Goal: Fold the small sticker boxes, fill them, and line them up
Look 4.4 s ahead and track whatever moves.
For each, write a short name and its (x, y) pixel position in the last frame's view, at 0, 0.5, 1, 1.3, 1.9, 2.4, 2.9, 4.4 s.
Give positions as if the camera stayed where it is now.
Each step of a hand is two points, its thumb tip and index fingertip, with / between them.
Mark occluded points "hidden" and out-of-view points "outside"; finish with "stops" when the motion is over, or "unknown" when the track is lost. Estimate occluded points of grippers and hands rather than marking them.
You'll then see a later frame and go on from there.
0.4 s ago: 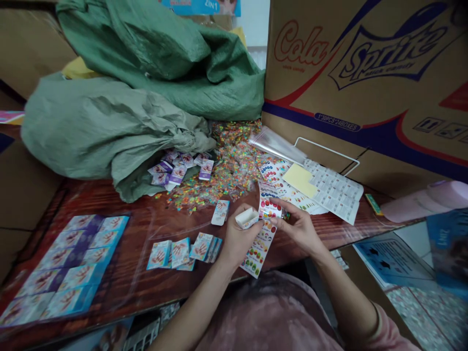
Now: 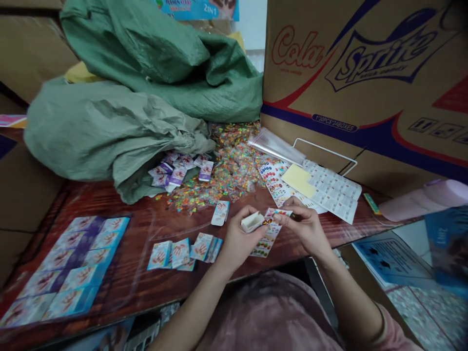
small open sticker box: (252, 222) (246, 219) (237, 216) (243, 221) (240, 213) (242, 218) (236, 215) (239, 219)
colorful nail sticker strip: (271, 226) (265, 234) (262, 226) (265, 231) (260, 227) (265, 229) (263, 225) (259, 221)
left hand: (271, 226)/(261, 224) (267, 222)/(255, 221) (261, 217)/(251, 217) (265, 228)/(254, 217) (261, 222)/(250, 215) (265, 227)/(256, 220) (260, 223)/(250, 219) (260, 220)/(249, 214)
right hand: (275, 215)/(275, 213) (279, 218)/(271, 207) (261, 232)/(257, 223) (271, 220)/(264, 213) (263, 233)/(258, 214) (269, 231)/(260, 221) (276, 232)/(256, 223) (263, 214)/(261, 201)

